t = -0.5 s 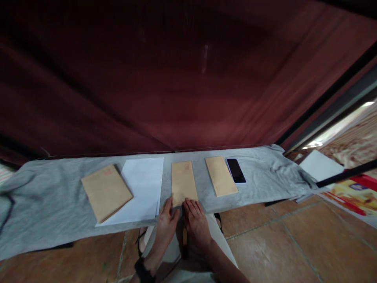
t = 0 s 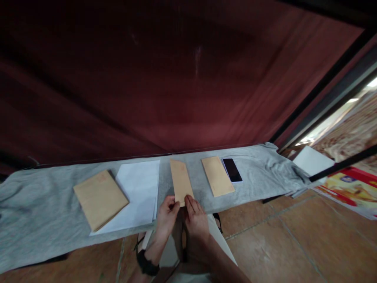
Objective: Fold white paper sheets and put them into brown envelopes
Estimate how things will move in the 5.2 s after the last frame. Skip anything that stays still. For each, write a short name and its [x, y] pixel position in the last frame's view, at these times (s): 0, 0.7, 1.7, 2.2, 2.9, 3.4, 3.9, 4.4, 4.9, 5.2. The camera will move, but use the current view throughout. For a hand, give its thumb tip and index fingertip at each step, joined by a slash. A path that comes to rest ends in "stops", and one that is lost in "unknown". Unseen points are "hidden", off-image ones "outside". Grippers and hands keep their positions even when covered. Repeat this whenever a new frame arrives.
left hand: [182, 200]/[179, 201] [184, 207]/[180, 200] [190, 202]/[191, 191] [191, 188]/[193, 178] [190, 194]/[192, 184] [184, 226]/[183, 206] [185, 226]/[185, 210] [183, 228]/[180, 209] [181, 228]/[178, 211] [179, 223]/[177, 210]
right hand: [189, 212]/[184, 198] [194, 202]/[192, 206] [188, 221]/[181, 211] [189, 218]/[181, 207] [189, 219]/[182, 207] [188, 220]/[184, 206] [191, 220]/[187, 207] [193, 218]/[190, 205] [194, 218]/[189, 205] [196, 208]/[194, 200]

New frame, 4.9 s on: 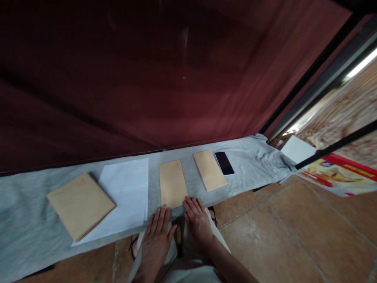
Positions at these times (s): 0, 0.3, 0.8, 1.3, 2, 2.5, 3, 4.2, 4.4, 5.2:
brown envelope: [173, 184] [173, 184] [171, 182] [163, 188] [171, 188] [171, 187] [172, 187] [174, 185] [176, 175] [173, 182]
left hand: [174, 226]/[170, 210] [172, 222]/[170, 209] [172, 208]/[173, 199] [163, 200]/[160, 201] [168, 207]/[165, 210] [174, 206]/[170, 208] [172, 206]/[169, 208] [172, 203]/[174, 202] [165, 197]/[171, 196] [176, 201]/[174, 199]
right hand: [187, 215]/[182, 203] [190, 205]/[187, 197] [186, 199]/[184, 196] [179, 202]/[177, 201] [182, 203]/[181, 199] [181, 202]/[183, 201] unknown

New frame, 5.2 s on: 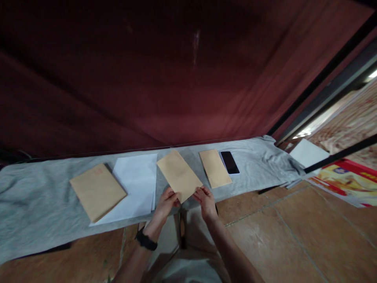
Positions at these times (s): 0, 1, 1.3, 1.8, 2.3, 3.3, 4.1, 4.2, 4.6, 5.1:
left hand: [182, 194]/[179, 193] [172, 189]/[172, 182] [188, 180]/[189, 172] [189, 173]/[189, 165] [188, 203]/[189, 187] [180, 194]/[183, 182] [178, 190]/[174, 189] [176, 191]/[169, 187] [177, 195]/[169, 186] [173, 195]/[168, 184]
right hand: [197, 189]/[199, 190] [190, 199]/[186, 189] [190, 199]/[187, 189] [190, 199]/[186, 189] [190, 200]/[187, 189] [195, 187]/[192, 180] [190, 189]/[190, 189] [191, 189]/[191, 189] [187, 203]/[182, 193] [189, 206]/[185, 194]

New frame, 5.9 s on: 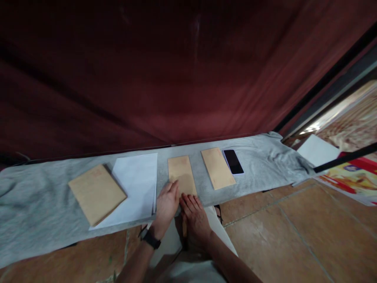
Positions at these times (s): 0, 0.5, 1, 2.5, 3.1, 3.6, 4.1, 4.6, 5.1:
brown envelope: [182, 178] [182, 179] [182, 177] [191, 175] [203, 170] [218, 165] stops
left hand: [178, 189]/[178, 182] [187, 173]/[189, 165] [189, 185]/[193, 175] [191, 198]/[188, 192] [203, 195]/[199, 187] [220, 185]/[215, 181] [216, 184]/[212, 178] [214, 185]/[209, 171] [214, 184]/[210, 173]
right hand: [184, 213]/[179, 200] [185, 212]/[179, 200] [185, 213]/[180, 201] [202, 193]/[199, 194] [221, 186]/[218, 189] [237, 179]/[232, 177] [235, 181]/[231, 178] stops

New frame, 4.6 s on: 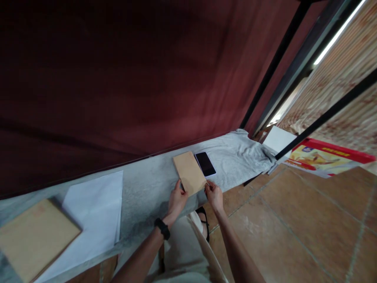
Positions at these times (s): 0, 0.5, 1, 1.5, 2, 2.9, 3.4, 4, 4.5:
left hand: [188, 193]/[182, 180] [187, 193]/[183, 181] [194, 169]/[193, 160] [195, 170]/[195, 161] [196, 173]/[194, 164] [192, 195]/[191, 185] [190, 197]/[192, 187] [95, 238]/[75, 230] [52, 273]/[63, 254]
right hand: [207, 185]/[203, 183] [207, 184]/[203, 184] [207, 185]/[204, 182] [207, 185]/[204, 182] [207, 185]/[205, 182] [207, 185]/[206, 182] [207, 185]/[206, 182] [187, 203]/[182, 196] [169, 213]/[163, 205]

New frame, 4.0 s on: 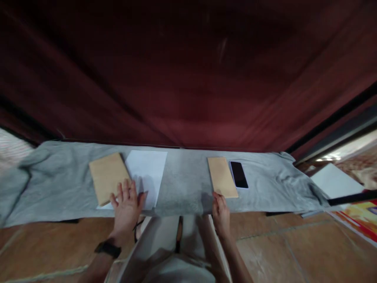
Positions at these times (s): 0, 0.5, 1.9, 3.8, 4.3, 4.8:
stack of brown envelopes: [110, 178] [110, 178] [107, 176] [100, 178] [103, 178] [107, 178]
white paper sheet: [141, 179] [141, 179] [141, 179] [158, 178] [181, 185] [184, 182]
left hand: [142, 194]/[133, 182] [112, 204]/[119, 195] [100, 189]/[95, 192] [95, 189]/[88, 191] unknown
right hand: [215, 202]/[211, 194] [196, 203]/[192, 194] [195, 197]/[190, 190] [179, 177]/[176, 177] [202, 184]/[198, 182] [204, 178]/[204, 174]

